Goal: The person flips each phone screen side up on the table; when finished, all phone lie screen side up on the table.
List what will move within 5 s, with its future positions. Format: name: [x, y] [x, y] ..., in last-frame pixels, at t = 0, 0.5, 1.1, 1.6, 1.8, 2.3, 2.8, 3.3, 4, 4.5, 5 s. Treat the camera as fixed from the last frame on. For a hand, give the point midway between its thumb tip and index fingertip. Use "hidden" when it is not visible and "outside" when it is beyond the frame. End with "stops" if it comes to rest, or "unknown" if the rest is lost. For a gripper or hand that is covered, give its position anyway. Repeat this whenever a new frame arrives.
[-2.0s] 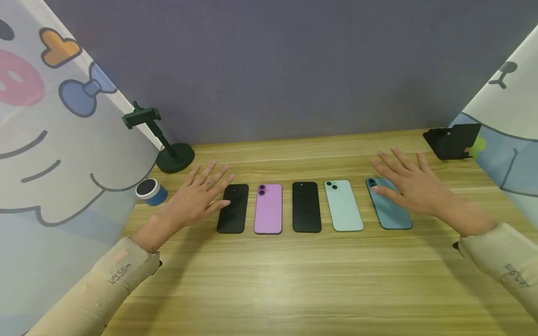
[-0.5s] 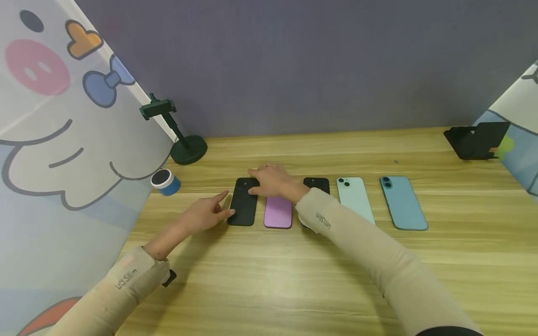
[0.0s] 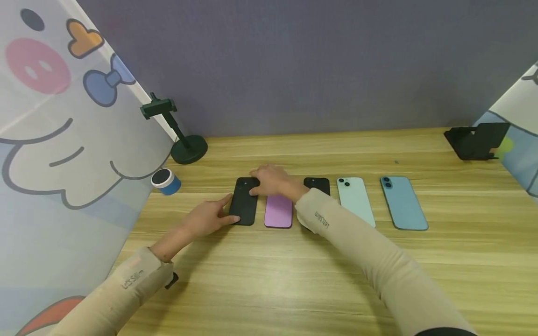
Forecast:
left hand: [232, 208] [235, 211] [235, 212] [237, 212] [236, 212] [235, 212] [235, 212] [236, 211] [236, 212] [251, 215] [251, 213]

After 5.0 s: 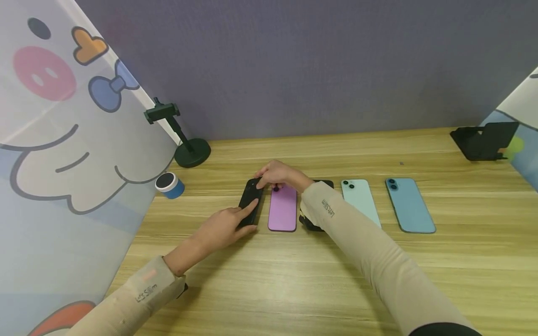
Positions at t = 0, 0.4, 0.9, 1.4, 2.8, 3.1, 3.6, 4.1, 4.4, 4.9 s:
black phone: [250, 202] [249, 200] [245, 199] [241, 192] [242, 182] [242, 183] [244, 189] [245, 195] [245, 200] [245, 202]
left hand: [255, 217] [253, 215] [247, 209] [232, 200] [226, 187] [228, 188] [233, 195] [235, 203] [235, 208] [235, 211]
right hand: [252, 183] [252, 181] [249, 170] [254, 170] [253, 168] [253, 169] [251, 172] [253, 180] [253, 186] [252, 188]

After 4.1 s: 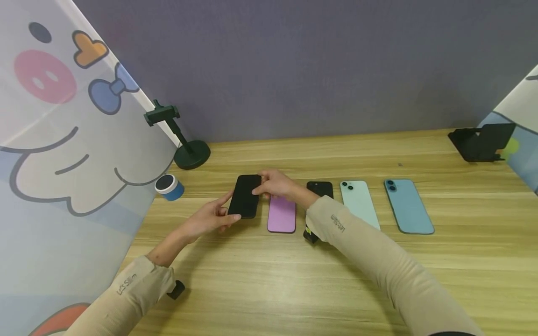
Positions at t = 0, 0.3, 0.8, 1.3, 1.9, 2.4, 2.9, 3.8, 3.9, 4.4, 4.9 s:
black phone: [245, 196] [245, 201] [244, 203] [246, 205] stops
left hand: [235, 205] [234, 209] [234, 212] [235, 214] [235, 215] [235, 214] [239, 217] stops
right hand: [253, 182] [252, 188] [252, 190] stops

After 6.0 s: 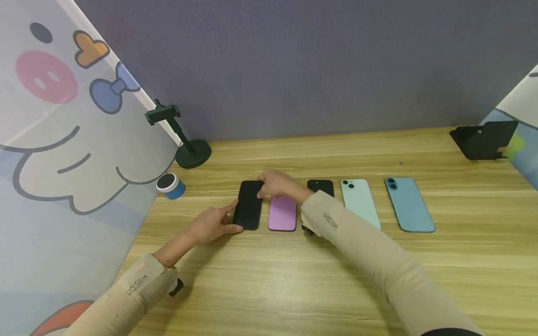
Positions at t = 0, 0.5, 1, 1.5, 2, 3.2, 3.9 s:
left hand: [237, 216] [258, 207] [272, 219] stops
right hand: [255, 188] [281, 182] [289, 185] [287, 189] [289, 186] stops

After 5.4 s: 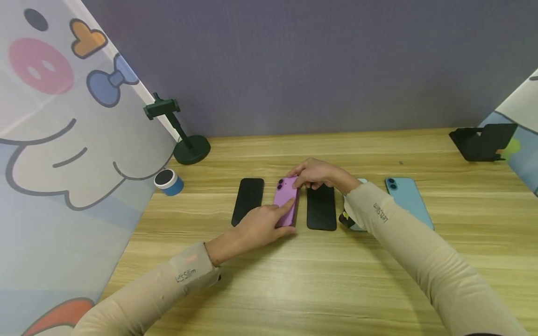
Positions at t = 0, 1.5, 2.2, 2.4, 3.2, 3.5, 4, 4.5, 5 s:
pink phone: [285, 201] [280, 192] [276, 182] [275, 181] [278, 185] [278, 188] [277, 197] stops
left hand: [295, 216] [272, 197] [263, 186] [264, 185] [268, 194] [268, 196] [268, 204] [269, 208] [270, 210]
right hand: [289, 182] [289, 167] [291, 171] [289, 167] [289, 170] [288, 173] [288, 184] stops

